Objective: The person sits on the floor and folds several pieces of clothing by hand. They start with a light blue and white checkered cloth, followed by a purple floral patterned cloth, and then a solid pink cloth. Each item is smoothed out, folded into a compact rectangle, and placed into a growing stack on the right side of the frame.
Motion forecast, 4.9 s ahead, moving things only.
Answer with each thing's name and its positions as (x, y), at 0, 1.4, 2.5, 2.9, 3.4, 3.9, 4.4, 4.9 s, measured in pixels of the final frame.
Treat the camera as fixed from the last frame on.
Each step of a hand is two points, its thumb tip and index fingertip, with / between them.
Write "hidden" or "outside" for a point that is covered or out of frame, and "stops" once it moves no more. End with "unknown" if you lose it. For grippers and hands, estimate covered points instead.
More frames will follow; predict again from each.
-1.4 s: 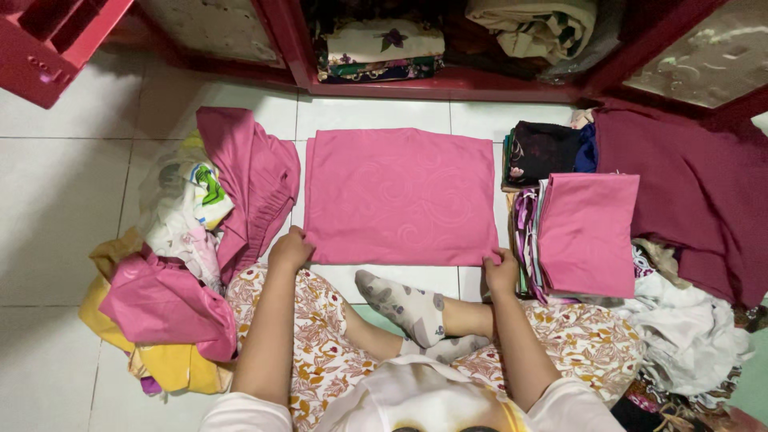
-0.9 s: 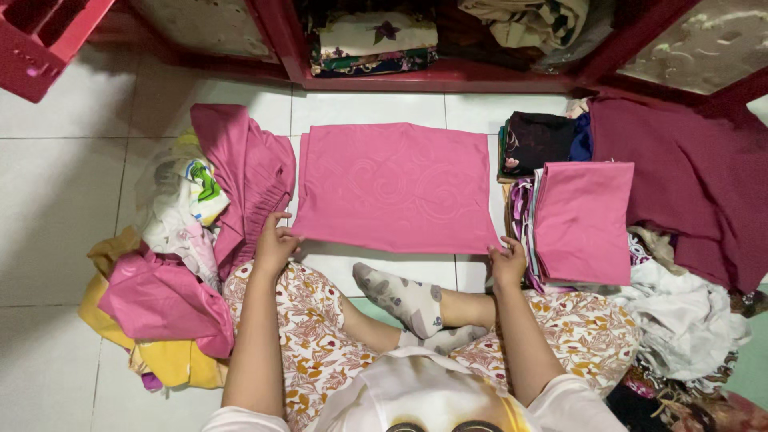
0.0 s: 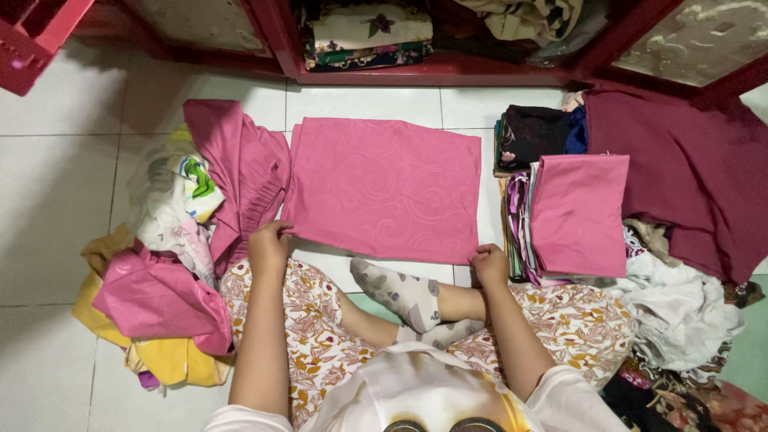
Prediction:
solid pink embossed cloth: (384, 191) (407, 227) (394, 187) (395, 191) (407, 213) (411, 138) (398, 165) (397, 183)
left hand: (286, 234)/(289, 224) (268, 216)/(264, 205) (307, 245)/(304, 242) (303, 252)/(304, 243) (247, 204)/(246, 198) (266, 110)/(268, 105) (294, 217)/(301, 211) (347, 214)/(350, 206)
right hand: (471, 256)/(478, 251) (552, 211)/(555, 203) (492, 238)/(491, 233) (490, 244)/(485, 234) (569, 215)/(570, 211) (563, 101)/(559, 99) (496, 234)/(487, 226) (437, 220)/(435, 205)

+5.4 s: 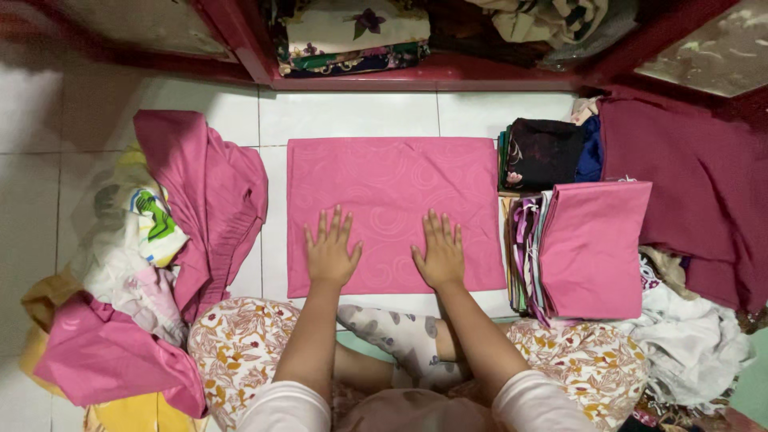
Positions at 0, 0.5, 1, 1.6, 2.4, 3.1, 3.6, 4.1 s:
solid pink embossed cloth: (394, 215) (394, 215) (394, 215) (394, 215) (403, 232) (395, 154) (391, 213) (399, 222)
left hand: (361, 242)/(350, 211) (346, 269)/(328, 239) (383, 233)/(370, 200) (397, 203)/(396, 175) (327, 183)/(317, 156) (268, 217)/(277, 201) (285, 271)/(287, 268) (386, 254)/(382, 223)
right hand: (412, 245)/(427, 213) (456, 270)/(483, 250) (407, 228)/(415, 198) (416, 202)/(413, 176) (475, 180)/(480, 150) (524, 200)/(518, 183) (480, 275)/(479, 264) (386, 254)/(386, 223)

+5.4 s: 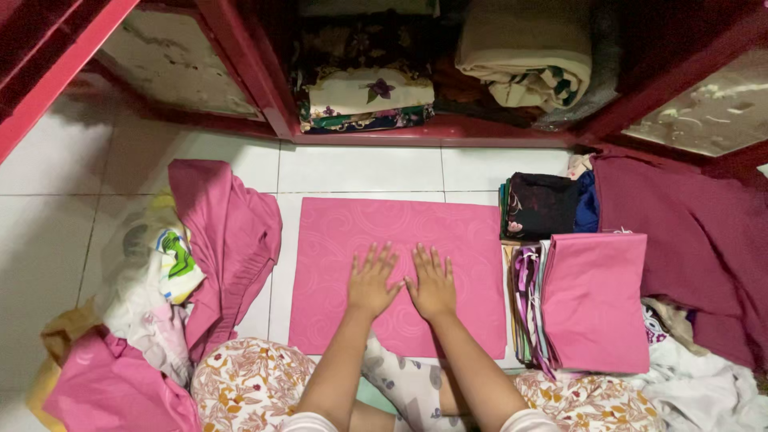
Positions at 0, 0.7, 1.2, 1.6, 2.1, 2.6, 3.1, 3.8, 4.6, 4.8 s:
solid pink embossed cloth: (400, 275) (400, 275) (400, 275) (400, 275) (400, 275) (395, 269) (411, 221) (392, 229) (397, 263) (395, 261)
left hand: (401, 283)/(395, 252) (396, 243)/(400, 218) (356, 218)/(339, 188) (339, 219)/(323, 196) (350, 203)/(334, 179) (318, 212)/(310, 207) (280, 280)/(286, 266) (288, 278)/(282, 280) (410, 287)/(408, 278) (410, 289)/(409, 280)
right hand: (408, 279)/(416, 250) (423, 238)/(430, 213) (445, 225)/(466, 197) (444, 210)/(466, 189) (464, 205)/(476, 182) (478, 217)/(484, 213) (543, 278)/(537, 262) (478, 300)/(489, 302) (419, 285)/(420, 268) (421, 284)/(429, 264)

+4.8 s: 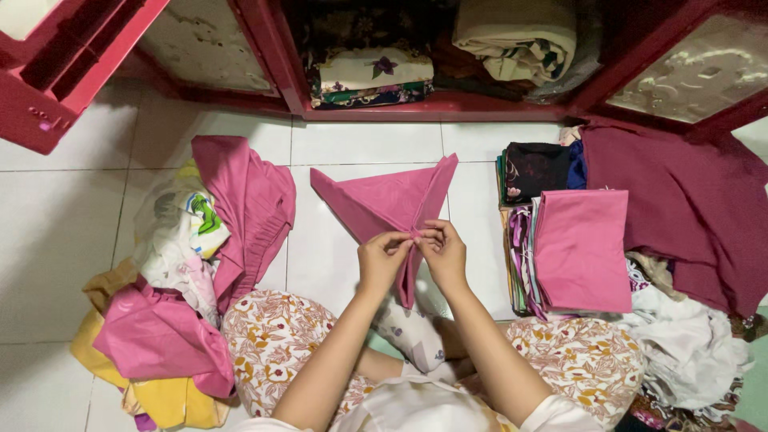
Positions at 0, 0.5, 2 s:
solid pink embossed cloth: (395, 210) (398, 205) (415, 163)
left hand: (408, 240)/(407, 233) (411, 232)/(411, 226) (360, 210)/(362, 205)
right hand: (418, 239)/(425, 222) (416, 253)/(434, 232) (487, 212)/(477, 204)

